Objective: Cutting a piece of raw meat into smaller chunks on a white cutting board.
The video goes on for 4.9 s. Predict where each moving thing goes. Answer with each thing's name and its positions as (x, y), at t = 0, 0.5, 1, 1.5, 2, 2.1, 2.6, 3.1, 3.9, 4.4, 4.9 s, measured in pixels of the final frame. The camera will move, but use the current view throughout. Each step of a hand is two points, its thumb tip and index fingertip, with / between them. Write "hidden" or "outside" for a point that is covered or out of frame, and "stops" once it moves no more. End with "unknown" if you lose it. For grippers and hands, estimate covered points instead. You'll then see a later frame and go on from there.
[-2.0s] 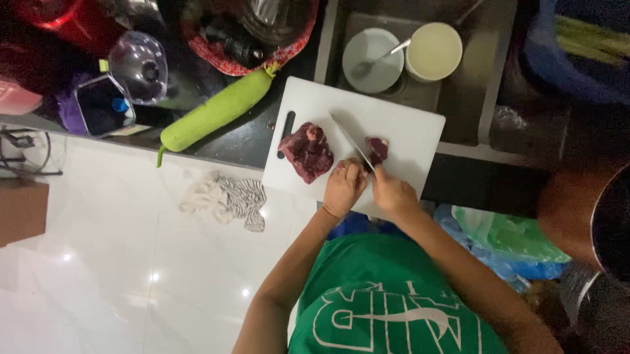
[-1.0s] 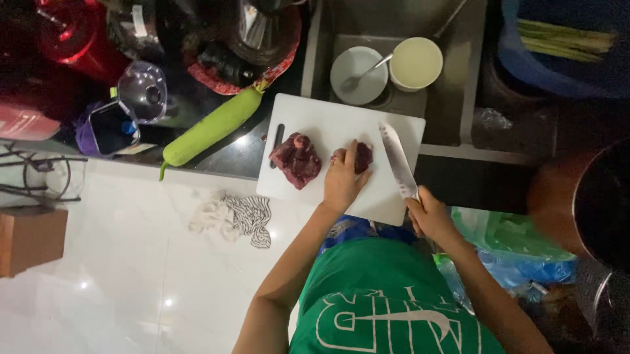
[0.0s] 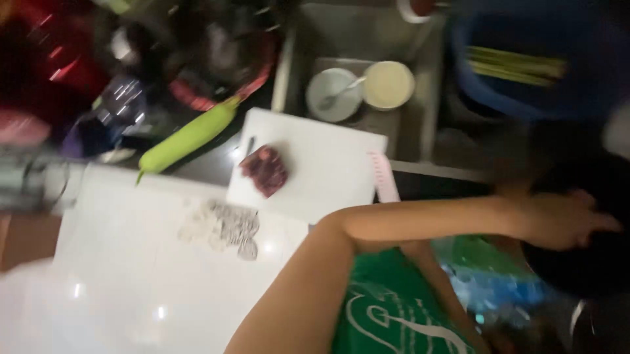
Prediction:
steel kitchen knife: (385, 182) (377, 159) (325, 176) (316, 175) (329, 180) (327, 179) (316, 180) (307, 179) (309, 172) (263, 188) (265, 190)
large piece of raw red meat: (264, 170) (264, 170) (255, 172) (258, 172) (252, 172) (250, 171) (240, 169) (240, 172) (255, 183) (277, 170) (265, 168)
left hand: (577, 237)/(614, 226) (461, 179)/(478, 158) (254, 170)/(227, 160) (256, 161)/(255, 149) (245, 153)/(242, 149) (244, 151)/(239, 149) (226, 149)/(225, 141) (242, 157)/(240, 150) (248, 173)/(244, 170) (258, 176)/(255, 175) (248, 178)/(244, 175)
right hand: (391, 226)/(393, 212) (392, 201)/(393, 206) (340, 207)/(344, 208) (329, 209)/(332, 201) (336, 216)/(340, 208) (334, 215)/(337, 206) (323, 217)/(328, 206) (314, 218)/(319, 208) (310, 212)/(313, 209) (274, 223)/(280, 224) (275, 219)/(282, 223)

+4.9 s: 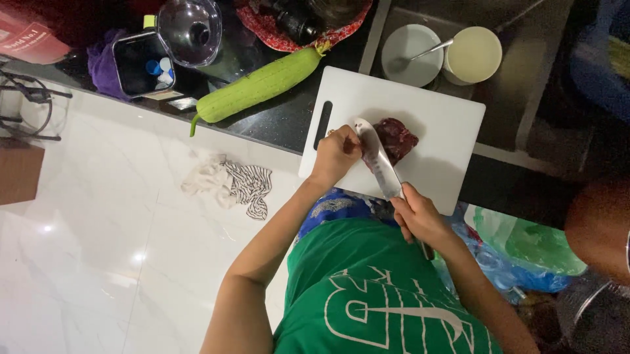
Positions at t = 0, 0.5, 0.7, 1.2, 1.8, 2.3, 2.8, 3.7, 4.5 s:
steel kitchen knife: (381, 164) (380, 169) (367, 143) (364, 154) (367, 173) (367, 166) (364, 153) (524, 299) (610, 276)
large piece of raw red meat: (392, 141) (394, 140) (396, 137) (389, 139) (378, 137) (386, 133) stops
small pale meat trimming: hidden hidden hidden hidden hidden (338, 149) (356, 177) hidden hidden
left hand: (357, 147)/(354, 143) (356, 146)/(351, 142) (357, 147)/(351, 143) (352, 147)/(346, 145) (344, 150)/(338, 149) (328, 151)/(325, 151) (355, 180)/(349, 178) (516, 257)/(528, 258) (534, 264)/(543, 257)
right hand: (391, 199)/(396, 203) (390, 200)/(394, 201) (381, 179)/(387, 183) (380, 187)/(387, 187) (382, 202)/(389, 192) (384, 198)/(391, 193) (381, 186)/(387, 181) (508, 323)/(510, 330) (568, 300)/(564, 305)

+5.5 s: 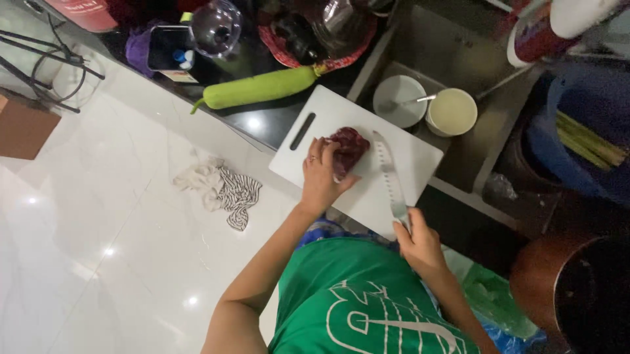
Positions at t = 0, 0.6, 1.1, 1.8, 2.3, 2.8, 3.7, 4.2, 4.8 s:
steel kitchen knife: (390, 179) (355, 158) (341, 147) (360, 156) (354, 151) (354, 147) (368, 154) (372, 160) (367, 161)
large piece of raw red meat: (345, 150) (345, 147) (349, 149) (348, 142) (348, 143) (348, 140) stops
left hand: (357, 178)/(341, 144) (344, 172)/(340, 146) (347, 171)/(342, 147) (350, 171)/(340, 144) (349, 169)/(338, 144) (349, 164)/(337, 139) stops
right hand: (397, 224)/(403, 214) (376, 191)/(384, 186) (369, 177)/(372, 168) (384, 186)/(388, 172) (378, 177)/(381, 167) (382, 172)/(385, 163) (388, 177)/(393, 166) (391, 181)/(396, 171) (388, 181)/(391, 168)

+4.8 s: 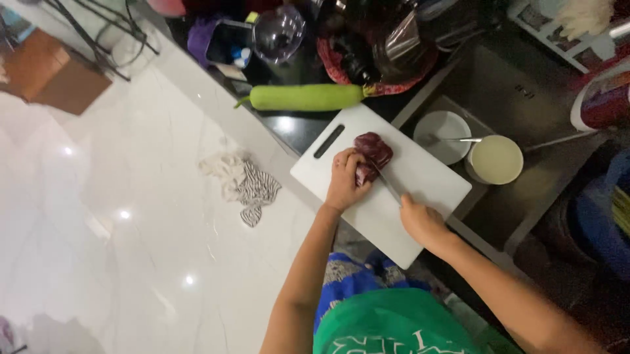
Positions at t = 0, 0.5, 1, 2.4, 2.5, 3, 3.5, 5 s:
steel kitchen knife: (386, 183) (400, 203) (372, 167) (351, 141) (353, 139) (363, 140) (355, 144) (386, 183)
left hand: (366, 178)/(360, 156) (346, 178)/(348, 156) (348, 180)/(349, 151) (351, 185)/(355, 161) stops
right hand: (404, 207)/(410, 196) (419, 235)/(427, 226) (390, 200)/(396, 195) (370, 185)/(376, 171) (373, 180)/(376, 167) (378, 185)/(384, 177) (377, 182)/(381, 167) (402, 211)/(407, 203)

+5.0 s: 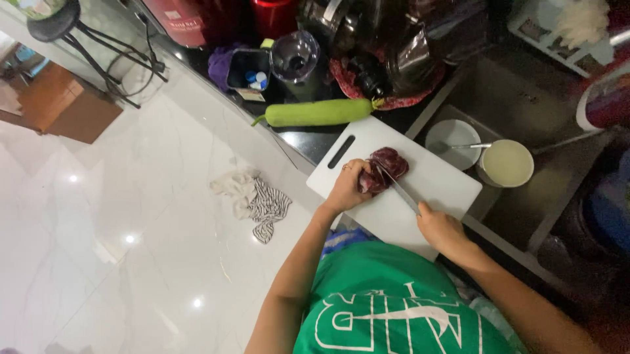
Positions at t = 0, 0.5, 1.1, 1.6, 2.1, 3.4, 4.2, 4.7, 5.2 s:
steel kitchen knife: (401, 191) (403, 199) (404, 207) (401, 194) (452, 305) (432, 278) (410, 298) (549, 305) (425, 295)
large piece of raw red meat: (381, 170) (383, 172) (385, 174) (398, 179) (393, 172) (387, 167) stops
left hand: (371, 195)/(369, 173) (372, 195)/(366, 173) (373, 195)/(367, 172) (388, 200)/(381, 176) (377, 192)/(376, 166) (373, 190)/(370, 166) stops
right hand: (419, 217)/(423, 209) (417, 223)/(422, 217) (415, 237)/(423, 230) (408, 229)/(414, 227) (430, 332)/(425, 329) (419, 309)/(419, 300) (397, 331)/(399, 321) (511, 325)/(532, 324) (406, 330)/(411, 319)

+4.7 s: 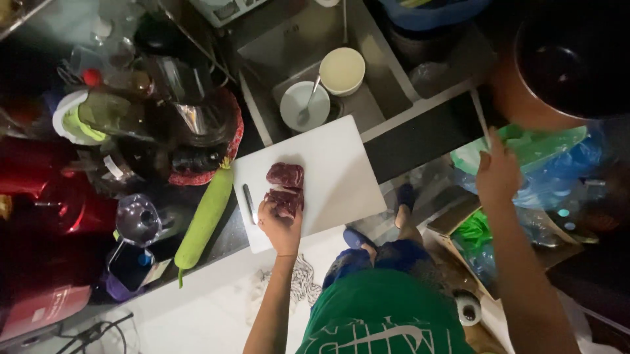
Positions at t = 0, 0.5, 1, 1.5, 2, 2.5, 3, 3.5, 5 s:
steel kitchen knife: (480, 116) (418, 215) (471, 120) (407, 215) (451, 123) (303, 200) (287, 194) (275, 191) (319, 195)
large piece of raw red meat: (285, 189) (286, 187) (285, 190) (283, 189) (288, 193) (281, 198) (280, 198) (276, 200) (273, 207)
left hand: (299, 210)/(274, 204) (299, 210)/(274, 202) (298, 211)/(272, 202) (298, 210)/(273, 202) (302, 211)/(277, 205) (296, 222)/(271, 205) (299, 217)/(278, 205) (298, 218)/(279, 207) (298, 221)/(260, 219)
right hand: (482, 158)/(490, 141) (436, 254)/(430, 241) (477, 166)/(484, 147) (425, 251)/(420, 244) (455, 171)/(456, 159) (334, 211)/(325, 198) (317, 205)/(315, 194) (316, 201)/(317, 193) (343, 209)/(348, 198)

